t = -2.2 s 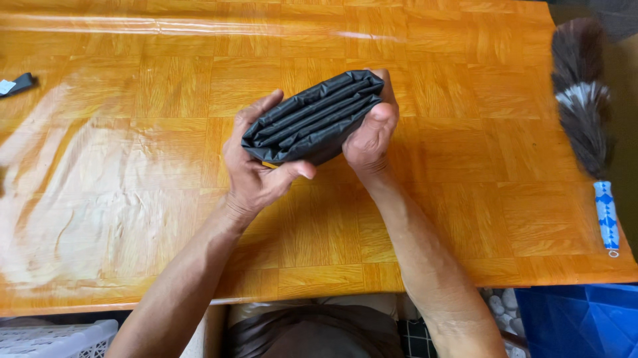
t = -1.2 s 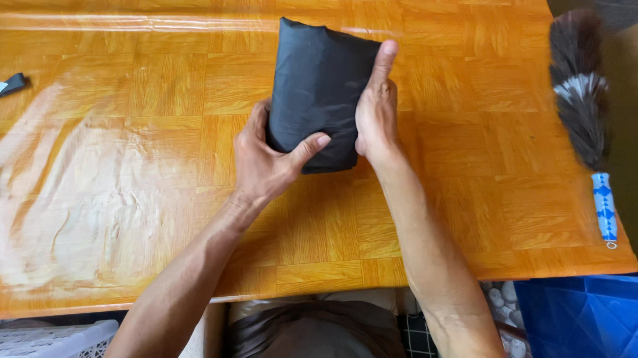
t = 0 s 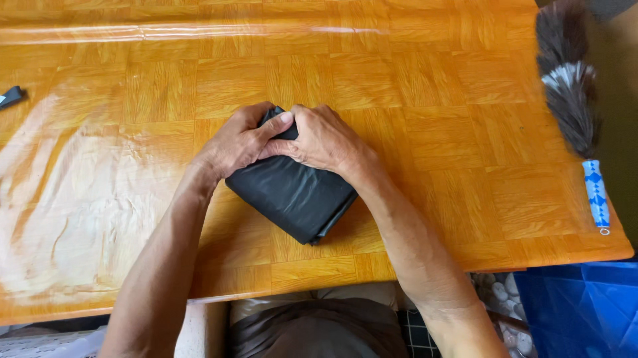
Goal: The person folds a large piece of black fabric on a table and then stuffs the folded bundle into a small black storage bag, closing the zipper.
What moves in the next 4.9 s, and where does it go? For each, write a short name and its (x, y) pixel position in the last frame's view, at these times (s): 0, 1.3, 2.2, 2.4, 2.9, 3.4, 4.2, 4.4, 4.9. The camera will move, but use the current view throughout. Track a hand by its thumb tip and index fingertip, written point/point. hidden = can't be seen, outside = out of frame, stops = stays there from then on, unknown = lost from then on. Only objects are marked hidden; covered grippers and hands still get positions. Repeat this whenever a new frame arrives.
folded black fabric: (294, 187) (284, 191) (260, 111) (280, 126) (290, 190) (295, 192) (290, 143) (284, 141) (288, 132)
left hand: (290, 117)/(284, 129) (277, 149)/(266, 161) (225, 94)/(224, 112) (257, 103)/(238, 122) (288, 143)/(269, 151) (269, 112)/(263, 111) (271, 115)/(229, 82) (261, 90)/(254, 90) (279, 103)/(269, 100)
right hand: (257, 146)/(296, 131) (268, 107)/(296, 129) (290, 99)/(320, 95) (282, 101)/(314, 62) (256, 128)/(257, 102) (251, 184)/(267, 122) (287, 78)/(309, 105) (286, 77)/(309, 102) (297, 74)/(312, 100)

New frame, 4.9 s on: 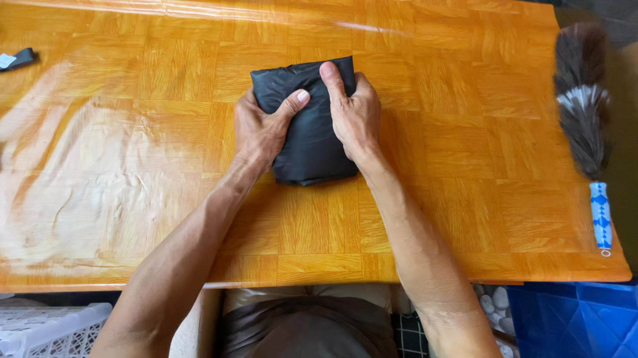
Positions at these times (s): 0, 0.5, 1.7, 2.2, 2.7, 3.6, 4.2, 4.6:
folded black fabric: (309, 124) (318, 109) (300, 129) (286, 141) (227, 139) stops
left hand: (306, 93)/(293, 90) (323, 117)/(300, 100) (290, 90)/(274, 69) (258, 102)/(253, 87) (162, 95)/(172, 94) outside (27, 113)/(38, 116) outside
right hand: (327, 65)/(335, 94) (345, 56)/(346, 88) (304, 68)/(327, 94) (286, 78)/(318, 103) (210, 73)/(254, 99) (200, 79)/(240, 113) (193, 77)/(233, 101) (196, 76)/(235, 102)

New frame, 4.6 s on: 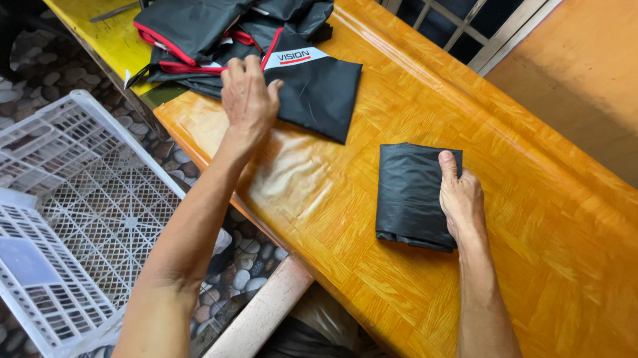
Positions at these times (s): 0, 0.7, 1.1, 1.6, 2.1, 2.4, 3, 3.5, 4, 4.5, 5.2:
folded black fabric: (416, 196) (457, 234) (532, 300) (569, 340) (558, 318) (564, 311) (518, 308) (561, 290) (574, 316) (527, 327) (543, 306)
black storage bag with red zipper: (309, 87) (399, 142) (496, 185) (495, 203) (512, 221) (514, 228) (520, 220) outside outside (619, 281) (597, 270)
left hand: (279, 84)/(257, 67) (379, 199)/(372, 192) (467, 224)/(456, 208) (533, 241)/(539, 233) (566, 250)/(562, 248) (580, 250)/(577, 249) (598, 256)/(604, 257) (615, 251)/(533, 169) (595, 290)/(578, 267) (531, 316)/(542, 286) (568, 280)/(576, 226)
right hand: (445, 150)/(442, 178) (486, 187)/(484, 212) (580, 258)/(561, 285) outside/(607, 321) (616, 285)/(599, 306) (614, 269)/(614, 295) (547, 253)/(572, 247) outside outside (552, 338)/(581, 303) (586, 324)/(605, 293)

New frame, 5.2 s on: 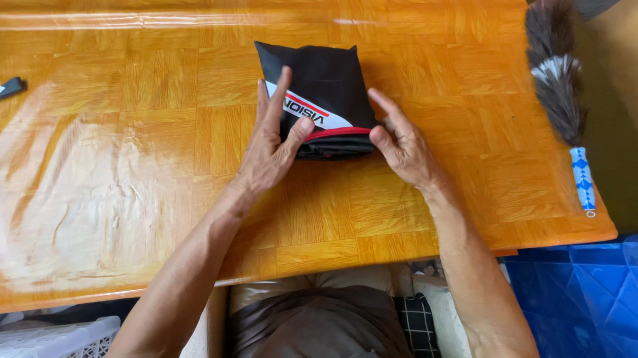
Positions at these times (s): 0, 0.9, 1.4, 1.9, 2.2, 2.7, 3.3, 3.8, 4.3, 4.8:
folded black fabric: (334, 147) (342, 128) (326, 117) (298, 72) (339, 66) (270, 89) (252, 96) (253, 101) (250, 107) (253, 117)
black storage bag with red zipper: (317, 92) (342, 124) (326, 118) (301, 90) (318, 107) (296, 147) (285, 147) (282, 152) (287, 155) (282, 160)
left hand: (314, 117)/(290, 65) (329, 159)/(309, 91) (309, 181)/(296, 80) (308, 106)/(277, 87) (330, 163)/(330, 105) (279, 118)/(284, 94) (273, 125)/(274, 96) (266, 133)/(268, 104) (265, 137)/(260, 112) (277, 136)/(277, 115)
right hand: (373, 131)/(372, 94) (393, 146)/(401, 96) (336, 150)/(360, 86) (332, 73)/(326, 29) (306, 91)/(320, 21) (307, 134)/(279, 80) (269, 124)/(254, 98) (280, 132)/(256, 101) (274, 133)/(255, 109) (287, 137)/(273, 119)

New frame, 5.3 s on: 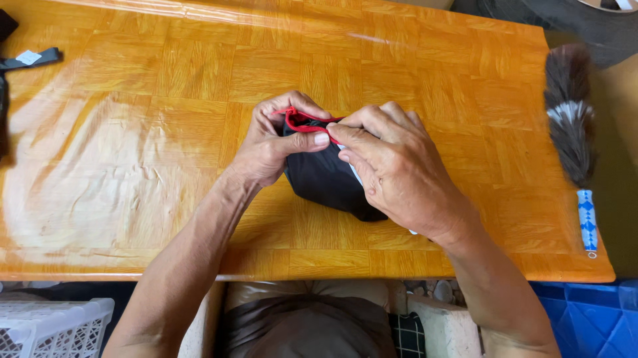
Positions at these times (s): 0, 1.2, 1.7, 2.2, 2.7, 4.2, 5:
folded black fabric: (309, 121) hidden (312, 107) (316, 103) (301, 100) hidden (343, 112)
black storage bag with red zipper: (329, 169) (338, 175) (331, 151) (330, 147) (326, 145) (330, 155) (326, 154)
left hand: (327, 142)/(323, 120) (323, 138)/(309, 109) (328, 130)/(305, 69) (313, 129)/(306, 74) (309, 123)/(305, 77) (311, 111)/(303, 80) (313, 113)/(298, 77)
right hand: (339, 147)/(327, 131) (291, 112)/(282, 100) (338, 126)/(328, 111) (342, 125)/(320, 100) (334, 115)/(308, 102) (320, 134)/(319, 110) (327, 123)/(333, 108)

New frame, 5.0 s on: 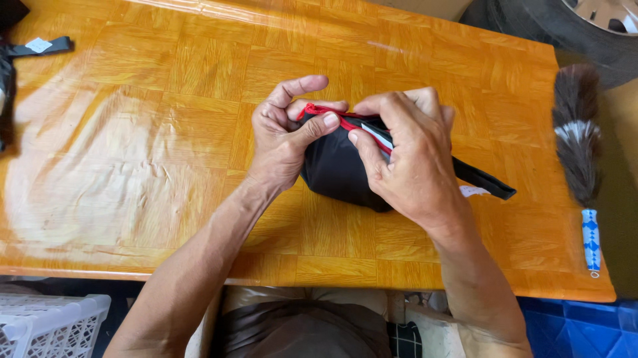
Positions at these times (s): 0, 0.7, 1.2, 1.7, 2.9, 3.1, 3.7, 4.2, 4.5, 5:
folded black fabric: (367, 122) (359, 118) (365, 124) (399, 122) (368, 116) (370, 106) (367, 105) (368, 109) (368, 121) (413, 156)
black storage bag with red zipper: (347, 163) (355, 161) (352, 164) (359, 164) (370, 162) (368, 160) (363, 160) (357, 159) (355, 161) (368, 171)
left hand: (336, 121)/(321, 84) (356, 101)/(363, 93) (368, 99)/(354, 115) (380, 97)/(380, 105) (349, 156)/(380, 79) (360, 141)/(358, 79) (352, 114)/(363, 109) (347, 100)/(348, 95) (345, 101)/(346, 99) (338, 106)/(305, 127)
right hand: (351, 132)/(358, 117) (360, 143)/(373, 114) (356, 146)/(373, 113) (362, 138)/(376, 108) (376, 145)/(396, 125) (384, 133)/(396, 120) (365, 143)/(370, 113) (362, 134)/(367, 83) (355, 145)/(356, 98) (335, 100)/(333, 121)

